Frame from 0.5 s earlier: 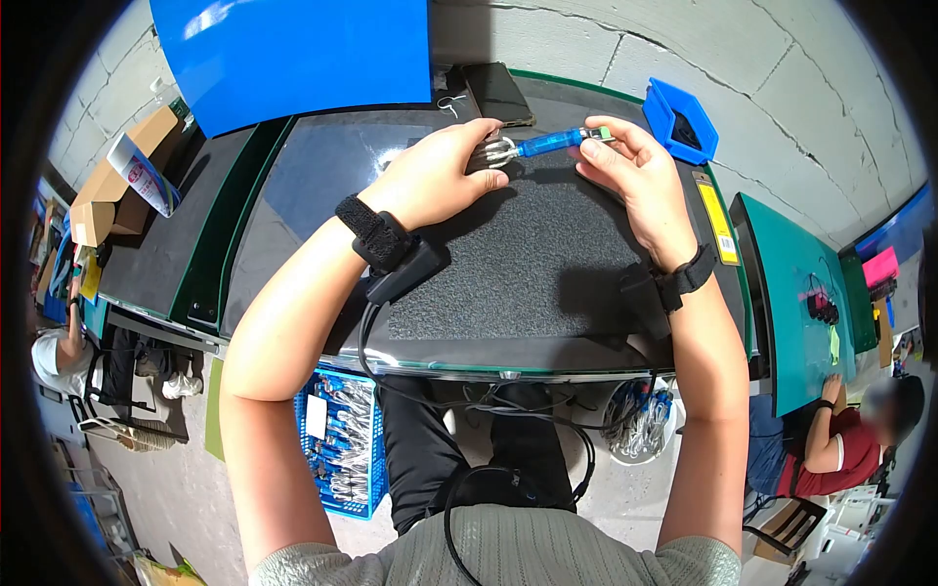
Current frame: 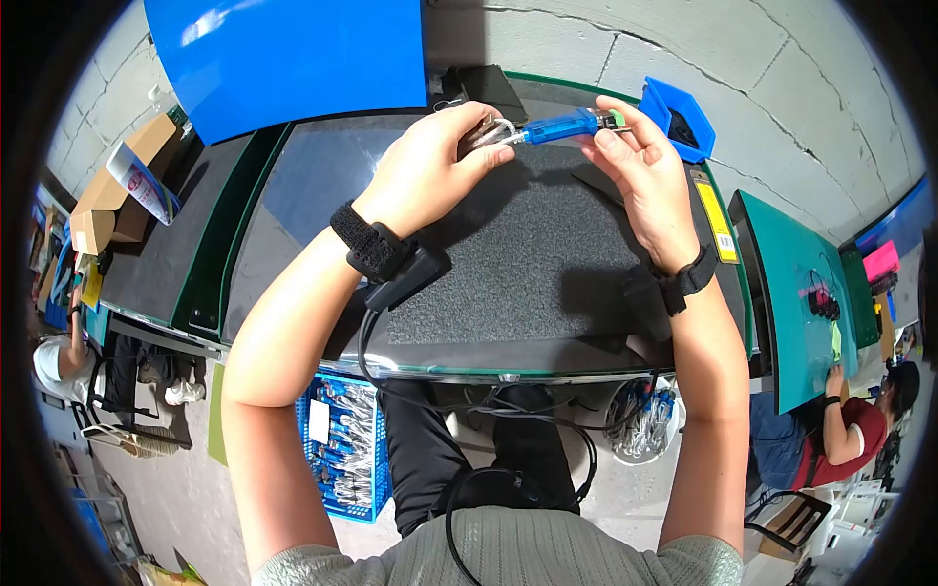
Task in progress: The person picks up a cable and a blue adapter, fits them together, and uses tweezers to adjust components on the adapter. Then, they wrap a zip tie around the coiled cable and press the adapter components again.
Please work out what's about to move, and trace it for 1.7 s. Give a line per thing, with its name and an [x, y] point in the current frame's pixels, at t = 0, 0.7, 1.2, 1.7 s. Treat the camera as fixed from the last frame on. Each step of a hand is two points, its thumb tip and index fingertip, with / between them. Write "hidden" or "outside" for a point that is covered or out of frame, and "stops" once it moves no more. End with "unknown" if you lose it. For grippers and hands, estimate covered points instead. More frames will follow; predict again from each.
coiled silver cable with blue adapter: [532, 133] [551, 155] [580, 134] [582, 139]
left hand: [509, 156]/[491, 130] [522, 225]/[556, 143] [517, 168]/[536, 130] [523, 165]/[526, 160]
right hand: [599, 133]/[594, 104] [547, 185]/[526, 152] [599, 135]/[594, 105] [578, 154]/[580, 94]

